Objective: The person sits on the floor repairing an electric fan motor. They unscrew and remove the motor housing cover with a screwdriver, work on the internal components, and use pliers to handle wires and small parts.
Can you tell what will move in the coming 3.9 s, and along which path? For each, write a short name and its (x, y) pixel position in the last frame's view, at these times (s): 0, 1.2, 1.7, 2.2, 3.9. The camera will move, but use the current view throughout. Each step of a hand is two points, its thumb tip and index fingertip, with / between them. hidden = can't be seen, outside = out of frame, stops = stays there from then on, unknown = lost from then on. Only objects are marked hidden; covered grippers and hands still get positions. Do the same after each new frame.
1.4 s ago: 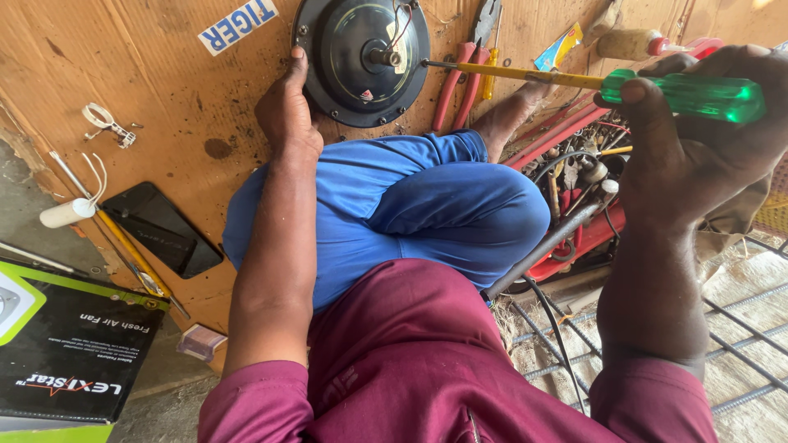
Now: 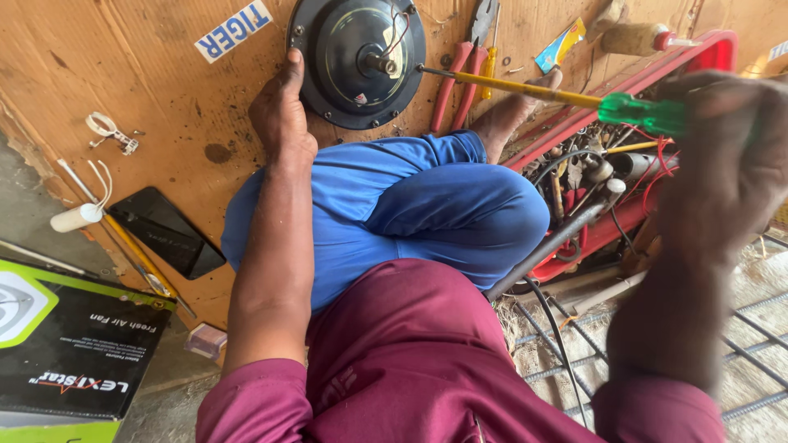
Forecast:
round black fan motor: (357, 59) (407, 31) (417, 26) hidden hidden
long yellow screwdriver with green handle: (584, 101) (487, 176) (469, 188) (476, 190) (476, 175)
left hand: (295, 55)/(297, 57) outside (419, 19)/outside unknown
right hand: (693, 114)/(699, 110) (530, 250)/(529, 230) (514, 266)/(520, 264) (522, 262)/(526, 256) (526, 276)/(506, 244)

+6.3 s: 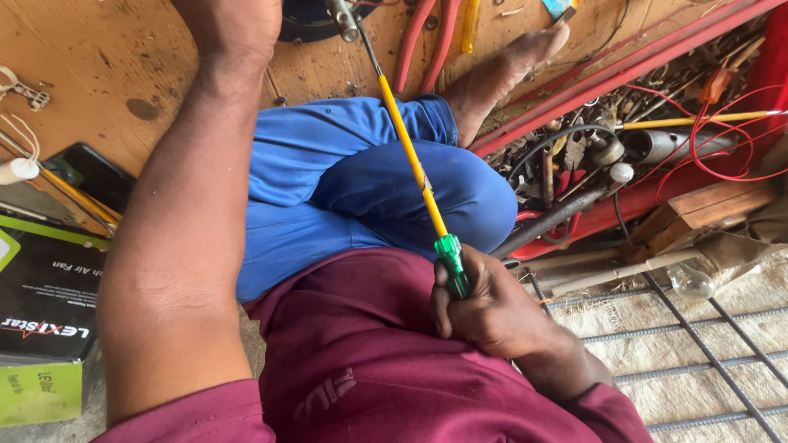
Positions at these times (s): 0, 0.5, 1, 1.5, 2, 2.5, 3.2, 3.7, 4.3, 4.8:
long yellow screwdriver with green handle: (412, 160) (422, 161) (500, 131) (584, 46) (569, 27) stops
small yellow screwdriver: (470, 22) (470, 22) (470, 22) (470, 22) (470, 22) (470, 22) outside outside (409, 16) (386, 49)
right hand: (449, 320)/(438, 280) (456, 321)/(449, 274) (453, 237)/(448, 195) (539, 170)/(543, 155) (470, 62)/(500, 26) (444, 28)/(456, 34) outside outside (433, 30)/outside (414, 58)/(412, 25)

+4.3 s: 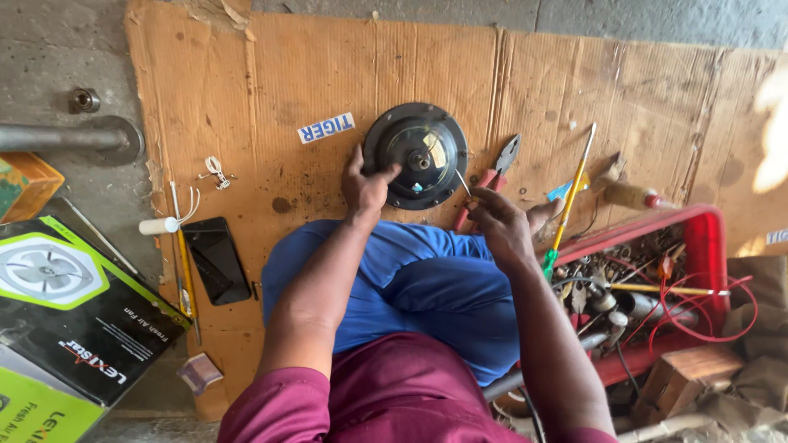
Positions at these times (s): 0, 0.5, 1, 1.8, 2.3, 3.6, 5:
round black fan motor: (415, 156) (417, 160) (420, 162) (425, 160) (423, 164) (401, 168) (408, 186)
small yellow screwdriver: (469, 192) (457, 203) (454, 196) (409, 191) (436, 176) (420, 204) (417, 245)
red-handled pliers: (492, 180) (492, 180) (492, 180) (492, 180) (492, 180) (493, 211) (489, 176)
left hand: (403, 155)/(365, 134) (404, 151)/(368, 128) (406, 155)/(370, 133) (414, 183)/(391, 176) (413, 177)/(391, 159) (396, 157)/(395, 186) (424, 189)/(425, 211)
right hand: (475, 207)/(473, 188) (464, 218)/(463, 201) (459, 210)/(458, 193) (438, 173)/(427, 180) (438, 192)/(449, 180) (488, 213)/(471, 206) (463, 176)/(462, 176)

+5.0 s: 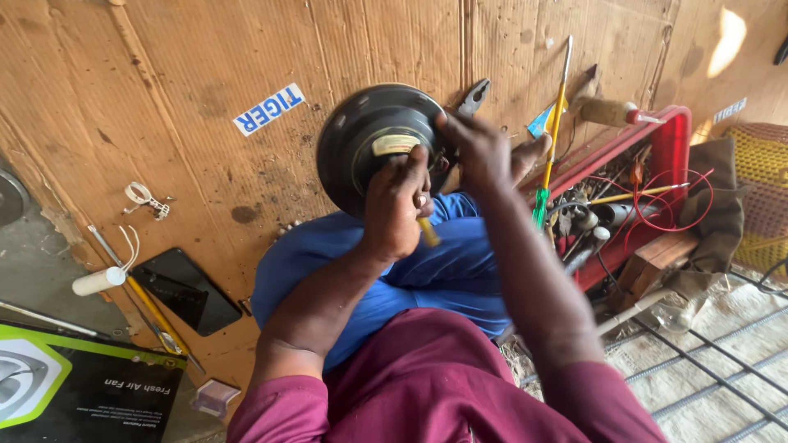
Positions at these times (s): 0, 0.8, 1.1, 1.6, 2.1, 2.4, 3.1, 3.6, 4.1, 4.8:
round black fan motor: (383, 145) (361, 135) (352, 130) (352, 127) (351, 127) (359, 138) (360, 108) (339, 124) (347, 133) (342, 130)
small yellow screwdriver: (424, 224) (394, 209) (383, 216) (379, 212) (376, 209) (397, 215) (393, 187) (371, 189) (382, 202) (375, 195)
red-handled pliers: (465, 113) (453, 127) (478, 136) (547, 77) (480, 118) (456, 122) (456, 122) (456, 122) (464, 132) (451, 154)
left hand: (406, 150)/(412, 174) (387, 127)/(382, 165) (403, 135)/(377, 170) (396, 169)/(374, 180) (393, 156)/(370, 169) (407, 165)/(385, 180) (400, 123)/(382, 130) (368, 138)/(343, 152) (385, 145)/(359, 155) (379, 143)/(356, 153)
right hand: (438, 121)/(435, 118) (415, 131)/(464, 135) (470, 121)/(457, 125) (554, 74)/(512, 88) (478, 112)/(475, 118) (430, 152)/(417, 146) (438, 238)/(425, 237) (410, 154)/(469, 124) (440, 140)/(440, 142) (468, 136)/(431, 159)

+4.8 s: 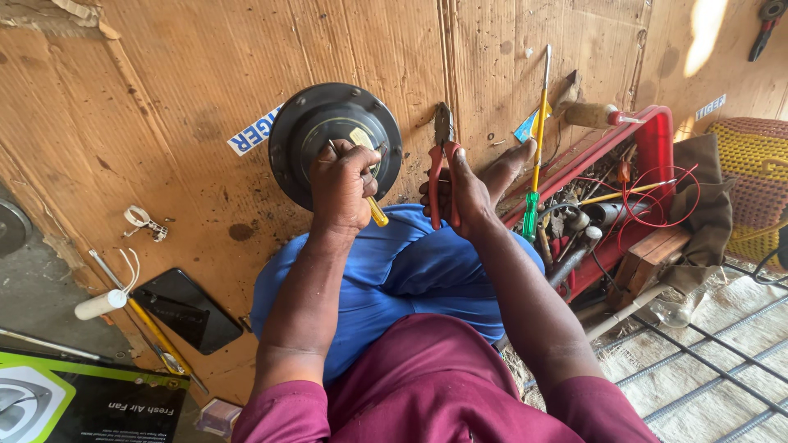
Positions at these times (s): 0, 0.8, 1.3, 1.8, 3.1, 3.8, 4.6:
round black fan motor: (335, 143) (335, 144) (325, 142) (379, 157) (310, 129) (331, 148) (330, 147)
small yellow screwdriver: (371, 204) (373, 196) (364, 190) (423, 238) (358, 188) (370, 206) (369, 212)
red-handled pliers: (443, 160) (474, 152) (456, 135) (431, 120) (431, 120) (431, 120) (486, 129)
left hand: (372, 153)/(349, 164) (362, 145)/(341, 159) (351, 142)/(333, 156) (428, 183)/(412, 199) (334, 142)/(314, 158) (365, 157)/(342, 168) (368, 159)/(345, 168)
right hand: (459, 141)/(424, 166) (493, 151)/(443, 163) (454, 128)/(446, 145) (418, 144)/(423, 124) (408, 186)/(403, 184) (398, 164)/(449, 131) (496, 136)/(468, 135)

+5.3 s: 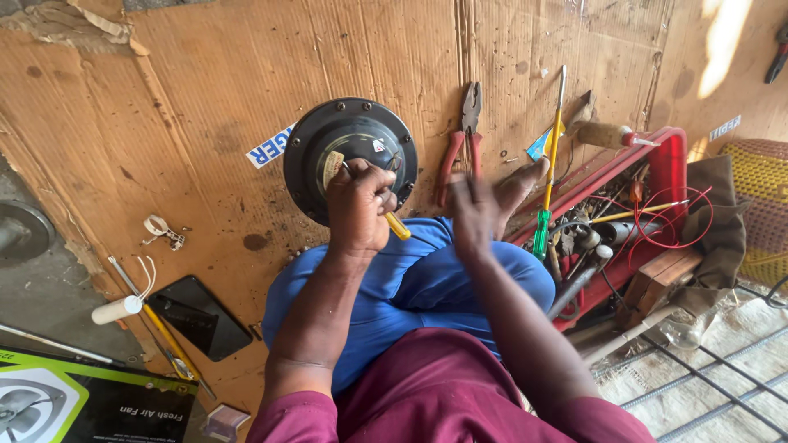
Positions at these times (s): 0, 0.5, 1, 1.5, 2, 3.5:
round black fan motor: (351, 160) (415, 208) (363, 146) (365, 164) (358, 160) (368, 159)
small yellow screwdriver: (392, 219) (428, 294) (399, 209) (394, 221) (384, 225) hidden
red-handled pliers: (464, 143) (464, 143) (464, 143) (464, 143) (464, 143) (479, 74)
left hand: (389, 175)/(364, 186) (459, 248)/(444, 253) (399, 160)/(382, 171) (390, 174)/(365, 183) (396, 172)/(377, 177) (405, 199)/(393, 205)
right hand: (459, 172)/(456, 170) (369, 179)/(369, 162) (539, 256)/(527, 262) (473, 232)/(465, 229) (424, 161)/(422, 160) (483, 73)/(462, 105)

